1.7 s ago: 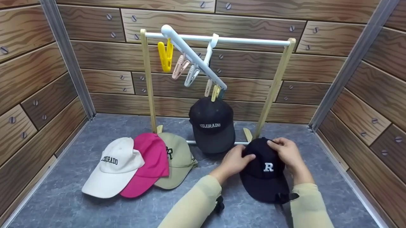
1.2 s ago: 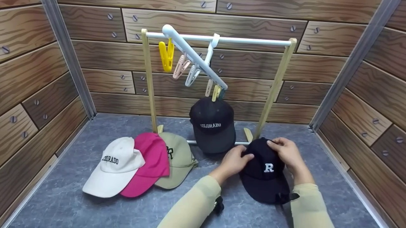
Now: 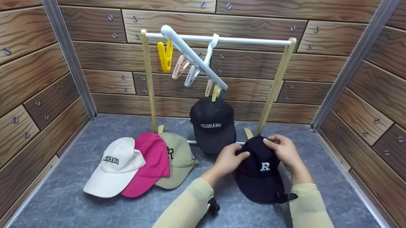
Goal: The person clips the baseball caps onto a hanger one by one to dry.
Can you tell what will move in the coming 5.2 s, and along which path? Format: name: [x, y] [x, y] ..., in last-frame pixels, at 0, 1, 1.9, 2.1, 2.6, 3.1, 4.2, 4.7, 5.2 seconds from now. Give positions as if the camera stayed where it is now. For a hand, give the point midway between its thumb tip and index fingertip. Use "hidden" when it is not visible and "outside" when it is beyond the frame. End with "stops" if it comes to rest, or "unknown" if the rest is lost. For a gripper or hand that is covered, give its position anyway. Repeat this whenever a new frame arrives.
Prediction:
navy baseball cap with white R: [260, 169] [253, 168] [241, 165] [238, 166] [234, 166] [230, 165] [226, 166] [223, 167] [220, 167]
left hand: [251, 156] [246, 155] [235, 150] [233, 150] [230, 151] [228, 148] [226, 148] [224, 148] [223, 146]
right hand: [268, 143] [263, 141] [255, 138] [252, 139] [248, 140] [247, 139] [244, 139] [242, 140] [239, 140]

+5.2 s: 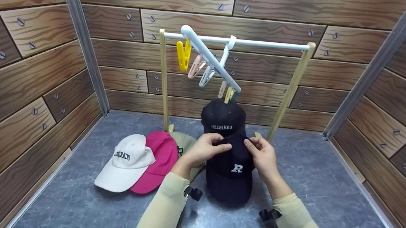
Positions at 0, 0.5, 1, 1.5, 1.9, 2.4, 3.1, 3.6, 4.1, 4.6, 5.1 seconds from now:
navy baseball cap with white R: [230, 170] [227, 168] [222, 167] [221, 168] [220, 167] [218, 165] [220, 158] [219, 150] [217, 143] [217, 138] [216, 135]
left hand: [233, 149] [232, 147] [228, 144] [227, 144] [226, 143] [224, 140] [224, 133] [222, 127] [220, 120] [220, 117] [219, 114]
right hand: [250, 143] [246, 142] [242, 140] [240, 141] [239, 140] [239, 140] [239, 134] [239, 127] [236, 120] [235, 117] [233, 114]

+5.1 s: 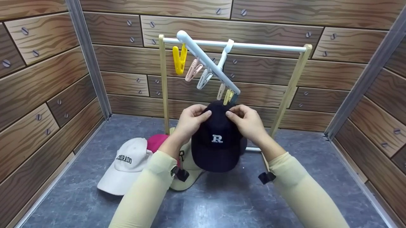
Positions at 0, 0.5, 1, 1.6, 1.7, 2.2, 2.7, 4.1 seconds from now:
pale blue hanger with colored clips: [208, 65] [208, 65] [208, 65] [208, 65] [208, 65] [209, 66] [210, 66] [219, 66]
right hand: [233, 116] [230, 111] [229, 101] [227, 96] [226, 96] [224, 94] [224, 91] [225, 91]

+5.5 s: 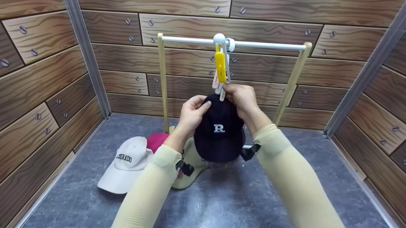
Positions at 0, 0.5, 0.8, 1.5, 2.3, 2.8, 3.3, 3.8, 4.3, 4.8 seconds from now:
left hand: [218, 106] [219, 106] [219, 106] [219, 107] [216, 112] [208, 118] [204, 124] [203, 133] [205, 138] [206, 142]
right hand: [227, 90] [226, 91] [227, 91] [228, 93] [227, 101] [231, 109] [236, 118] [239, 127] [240, 136] [239, 138]

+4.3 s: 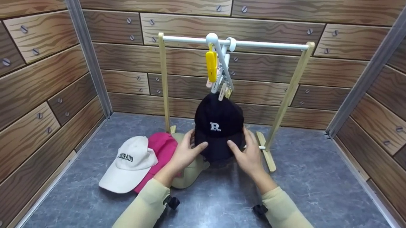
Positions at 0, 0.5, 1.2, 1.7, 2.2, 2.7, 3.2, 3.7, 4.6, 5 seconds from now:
left hand: [206, 138] [207, 142] [208, 143] [208, 145] [202, 143] [193, 139] [180, 133] [166, 129] [153, 133] [150, 134]
right hand: [241, 135] [240, 138] [233, 147] [228, 153] [225, 158] [219, 166] [209, 169] [203, 168] [187, 164] [182, 159]

